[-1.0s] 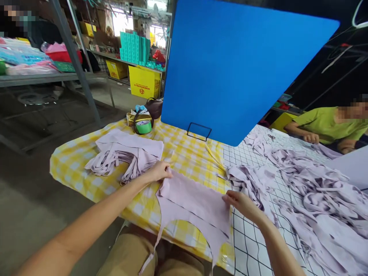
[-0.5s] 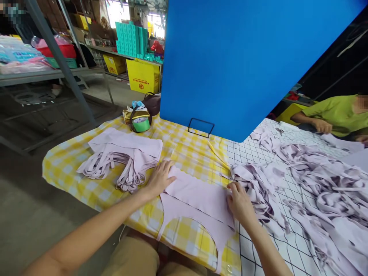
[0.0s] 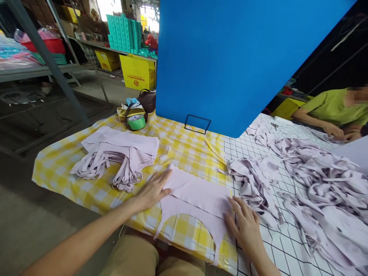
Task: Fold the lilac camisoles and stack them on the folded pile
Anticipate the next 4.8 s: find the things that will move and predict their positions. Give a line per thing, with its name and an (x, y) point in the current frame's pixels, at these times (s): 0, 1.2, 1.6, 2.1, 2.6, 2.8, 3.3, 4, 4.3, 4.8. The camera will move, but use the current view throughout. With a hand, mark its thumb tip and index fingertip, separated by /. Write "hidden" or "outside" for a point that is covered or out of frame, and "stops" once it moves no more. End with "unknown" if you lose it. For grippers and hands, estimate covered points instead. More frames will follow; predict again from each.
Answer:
left hand: (172, 191)/(173, 171) (166, 181)/(172, 171) (156, 186)/(168, 179) (159, 190)/(157, 188) (158, 188)/(157, 190) (158, 187)/(157, 192) (160, 184)/(159, 183) (157, 182)/(159, 179) (159, 188)/(162, 176) (156, 191)/(161, 184)
right hand: (228, 213)/(226, 200) (226, 203)/(227, 190) (226, 208)/(225, 194) (196, 197)/(192, 186) (165, 187)/(162, 191) (168, 181)/(164, 185) (166, 181)/(164, 184) (166, 181)/(163, 187) (169, 175)/(165, 168) (166, 175)/(165, 164)

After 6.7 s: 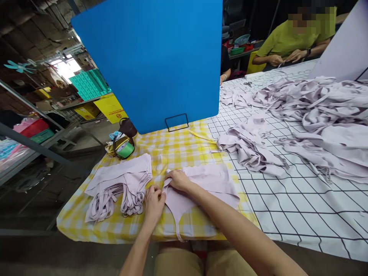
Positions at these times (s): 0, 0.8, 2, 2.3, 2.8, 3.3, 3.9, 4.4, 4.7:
lilac camisole: (200, 189) (201, 188) (197, 191) (201, 192) (200, 191) (199, 191) (203, 190) (199, 189) (192, 189)
left hand: (163, 192)/(163, 197) (161, 193)/(165, 185) (161, 196)/(166, 196) (165, 198)/(168, 194) (169, 196)/(168, 180) (163, 193)/(162, 198) (160, 197)/(161, 198) (163, 198)/(163, 193) (166, 188)/(166, 188)
right hand: (168, 182)/(164, 181) (169, 170)/(170, 170) (238, 194)/(232, 192) (245, 191)/(241, 189) (226, 181)/(224, 168) (227, 179)/(226, 167) (172, 183)/(167, 174) (168, 193)/(170, 199) (167, 181)/(169, 184)

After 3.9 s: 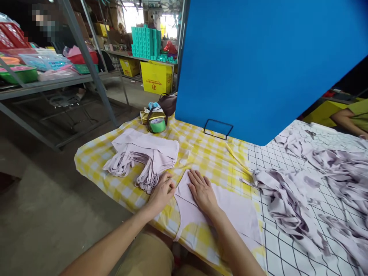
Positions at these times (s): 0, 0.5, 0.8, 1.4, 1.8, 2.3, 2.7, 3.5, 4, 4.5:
lilac camisole: (220, 212) (219, 210) (215, 206) (203, 212) (205, 218) (204, 219) (204, 220) (196, 216) (209, 234) (211, 235)
left hand: (172, 189)/(173, 191) (175, 192)/(178, 188) (184, 186)/(185, 187) (191, 179)/(191, 184) (190, 181)/(188, 192) (192, 183)/(193, 193) (194, 190)/(195, 194) (167, 195)/(168, 198) (169, 212)/(171, 213) (200, 207)/(202, 201)
right hand: (190, 184)/(187, 172) (183, 191)/(181, 197) (190, 181)/(189, 185) (195, 176)/(205, 184) (196, 186)/(203, 190) (191, 194)/(201, 197) (192, 196)/(203, 198) (232, 232)/(227, 223) (256, 251)/(251, 249) (244, 217)/(243, 219)

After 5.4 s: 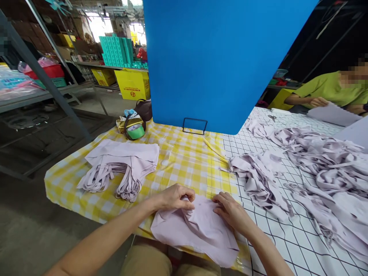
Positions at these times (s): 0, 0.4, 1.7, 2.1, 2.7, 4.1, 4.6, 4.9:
lilac camisole: (195, 228) (196, 228) (205, 229) (198, 198) (195, 196) stops
left hand: (194, 208)/(187, 205) (195, 205)/(191, 203) (162, 197)/(157, 201) (172, 173)/(178, 166) (171, 190)/(174, 176) (167, 197)/(169, 182) (232, 245)/(229, 211) unknown
right hand: (218, 206)/(213, 205) (215, 201)/(216, 208) (264, 227)/(271, 237) (229, 186)/(228, 189) (219, 195)/(219, 183) (237, 223)/(231, 217) (217, 275)/outside outside

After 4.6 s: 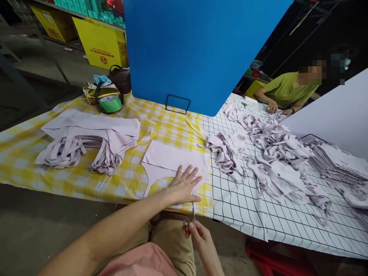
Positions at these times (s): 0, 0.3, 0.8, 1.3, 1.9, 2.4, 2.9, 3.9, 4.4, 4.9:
right hand: (189, 221)/(185, 232) (219, 247)/(216, 252) (261, 243)/(248, 230) (249, 230)/(236, 216) (240, 208)/(234, 202) (209, 186)/(206, 186) (200, 175)/(196, 174) (194, 169)/(190, 170) (207, 195)/(206, 190) (182, 230)/(181, 225)

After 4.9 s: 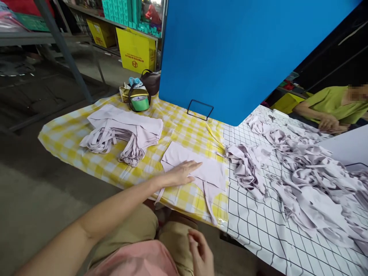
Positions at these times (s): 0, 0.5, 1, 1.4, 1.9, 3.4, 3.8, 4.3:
left hand: (194, 180)/(201, 165) (175, 185)/(180, 169) (176, 186)/(181, 169) (203, 187)/(205, 193) (196, 178)/(193, 191) (183, 164)/(183, 166) stops
right hand: (191, 236)/(190, 230) (157, 225)/(153, 238) unknown

